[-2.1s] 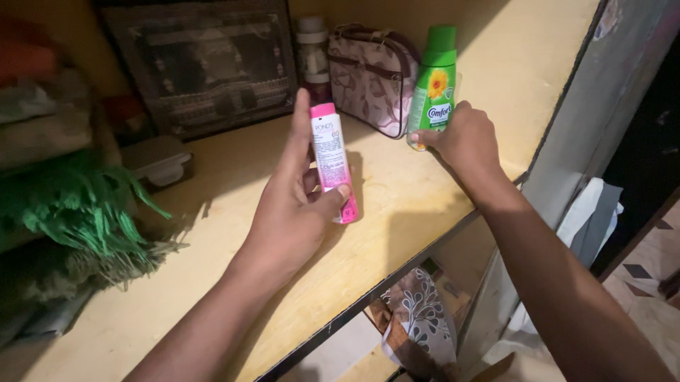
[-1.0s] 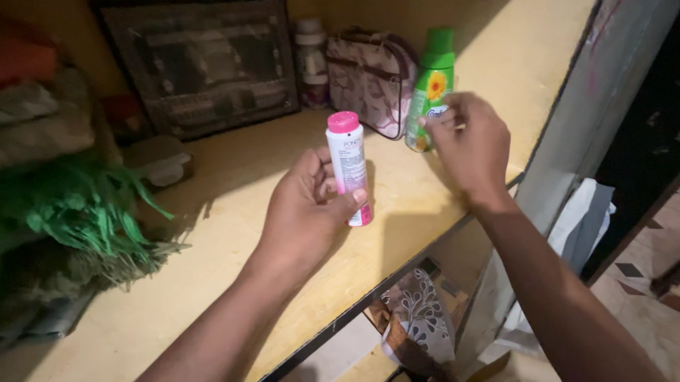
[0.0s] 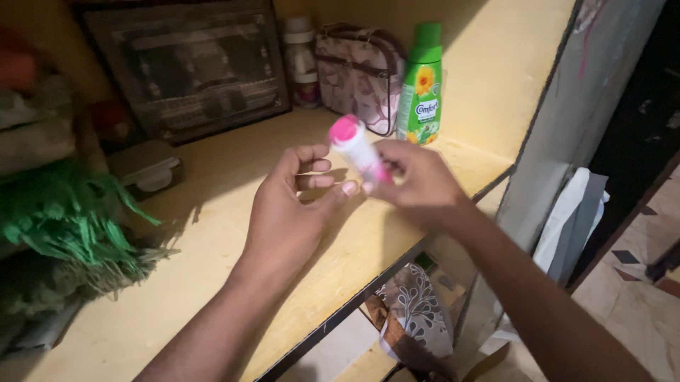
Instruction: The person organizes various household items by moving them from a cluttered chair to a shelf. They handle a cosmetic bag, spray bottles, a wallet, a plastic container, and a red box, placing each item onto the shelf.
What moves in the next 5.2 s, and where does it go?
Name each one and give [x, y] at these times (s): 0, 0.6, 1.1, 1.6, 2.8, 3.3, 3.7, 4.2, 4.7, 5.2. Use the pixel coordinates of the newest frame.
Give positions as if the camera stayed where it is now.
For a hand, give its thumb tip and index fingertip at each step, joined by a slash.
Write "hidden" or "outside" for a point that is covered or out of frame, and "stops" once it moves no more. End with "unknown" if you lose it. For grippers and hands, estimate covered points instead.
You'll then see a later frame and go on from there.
pink and white Pond's powder bottle: [359, 152] [457, 109] [451, 108] [445, 118] stops
left hand: [353, 189]/[333, 160] [345, 188]/[328, 160] [341, 186]/[327, 160] [337, 186]/[327, 161] [491, 256]/[476, 239] outside/[624, 379] outside outside outside outside
right hand: [365, 190]/[365, 158] [445, 135]/[463, 121] [443, 135]/[466, 124] [451, 131]/[463, 129] [584, 242]/[561, 225] outside outside outside outside outside

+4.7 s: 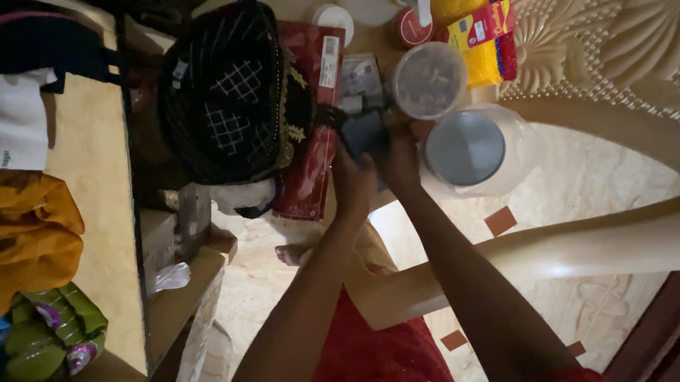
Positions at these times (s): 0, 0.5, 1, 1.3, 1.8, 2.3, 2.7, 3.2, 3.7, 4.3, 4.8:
flat dark rectangular wallet: [365, 140] [377, 165] [397, 200] [406, 211] [294, 218] hidden hidden hidden hidden hidden hidden
left hand: [366, 154]/[337, 131] [369, 161]/[352, 142] [391, 206]/[380, 198] [401, 224]/[364, 184] [378, 195]/[362, 109] unknown
right hand: [374, 149]/[383, 123] [386, 167]/[391, 145] [412, 184]/[411, 166] [420, 263]/[418, 226] outside/[438, 261] unknown

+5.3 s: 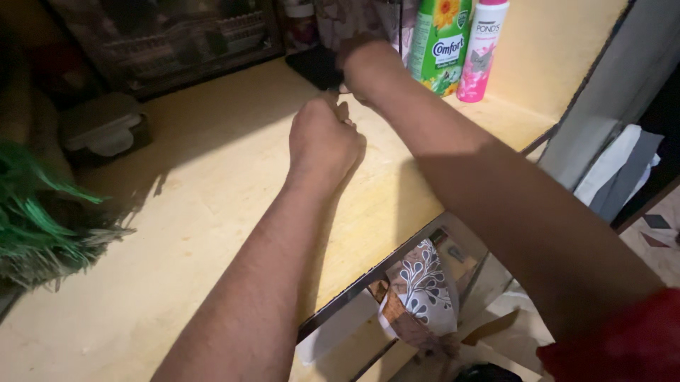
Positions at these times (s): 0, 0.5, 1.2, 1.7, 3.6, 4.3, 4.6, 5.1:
flat dark rectangular wallet: [322, 67] [320, 69] [313, 73] [306, 70] hidden hidden hidden hidden
left hand: [345, 124]/[341, 104] [350, 128]/[343, 107] [353, 125]/[333, 101] [348, 121]/[329, 103] [536, 362]/[525, 331] outside outside outside
right hand: [351, 87]/[350, 72] [348, 81]/[351, 62] [348, 77]/[345, 65] [346, 71]/[334, 68] [565, 335]/[559, 324] outside outside outside

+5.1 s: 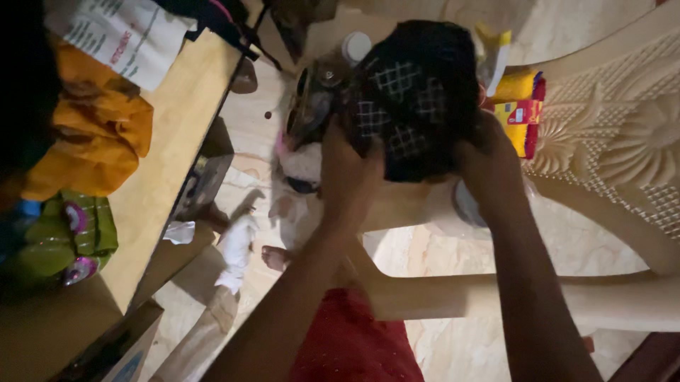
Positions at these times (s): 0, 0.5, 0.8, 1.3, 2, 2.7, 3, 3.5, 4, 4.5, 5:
black embroidered cap: [414, 102] [542, 128] [544, 118] [545, 120] [558, 146] stops
black cloth bundle: hidden [372, 119] [372, 119] [372, 119] [372, 119] [370, 124] [367, 117] [368, 126] [434, 153] [418, 143] [429, 143]
crumpled white cloth: [304, 164] [304, 164] [304, 164] [304, 164] [304, 164] [334, 176] [332, 169] [327, 159] [329, 161] stops
left hand: [374, 139]/[345, 110] [499, 150]/[482, 122] [510, 137]/[508, 113] [530, 136]/[493, 95] [327, 89]/[325, 74] [348, 202]/[314, 128] [332, 183]/[311, 127] [332, 173]/[313, 125] stops
right hand: [458, 144]/[459, 111] [573, 166]/[575, 152] [577, 155]/[581, 142] [552, 150]/[591, 130] [436, 123]/[438, 115] [376, 150]/[392, 106] [350, 160]/[369, 115] [383, 149]/[387, 130] [441, 183]/[448, 162] [417, 171]/[428, 150] [367, 166]/[376, 157]

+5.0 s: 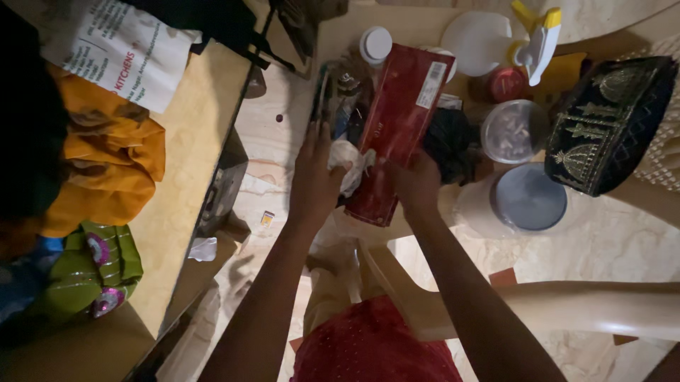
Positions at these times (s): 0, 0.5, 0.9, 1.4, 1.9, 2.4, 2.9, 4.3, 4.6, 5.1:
flat red box: [398, 135] [465, 128] [432, 133] [435, 123] stops
crumpled white cloth: [347, 162] [342, 162] [343, 161] [348, 175] [400, 176] [466, 156] stops
clear plastic container of accessories: [346, 119] [346, 119] [346, 119] [346, 119] [346, 119] [346, 119] [346, 119] [362, 136] stops
left hand: [346, 168]/[324, 124] [345, 167]/[321, 124] [347, 167]/[315, 119] [338, 160]/[317, 129] [329, 156]/[322, 130] [330, 160]/[324, 133] [310, 140]/[301, 123] [319, 146]/[303, 123] [294, 129]/[295, 120] [318, 129]/[304, 117]
right hand: [386, 161]/[394, 151] [452, 164]/[469, 145] [418, 165]/[437, 152] [338, 201]/[350, 144] [396, 180]/[418, 143] [454, 161]/[466, 126] [415, 146]/[413, 139] [417, 152]/[424, 137] [405, 187]/[409, 173] [397, 168]/[403, 157]

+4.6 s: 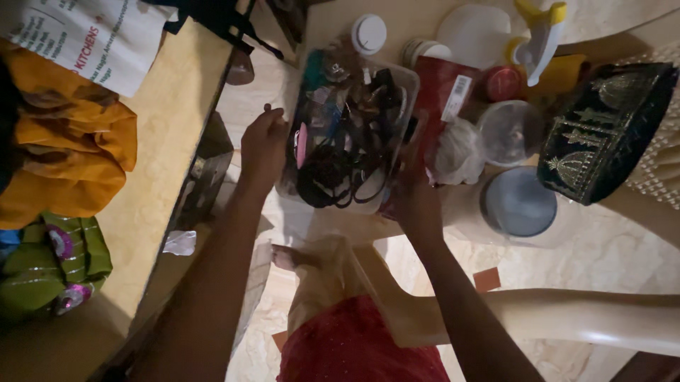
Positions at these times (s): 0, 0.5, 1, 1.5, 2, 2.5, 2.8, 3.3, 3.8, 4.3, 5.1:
clear plastic container of accessories: [351, 133] [352, 130] [346, 139] [353, 152] [395, 202] outside hidden hidden hidden hidden hidden
left hand: [280, 120]/[281, 110] [306, 120]/[291, 107] [293, 135]/[282, 125] [294, 151]/[279, 142] [314, 187]/[299, 181] [289, 357]/[267, 344] unknown
right hand: [399, 183]/[404, 169] [391, 163]/[398, 151] [398, 169]/[411, 137] [415, 187]/[427, 174] [475, 216]/[485, 200] outside unknown

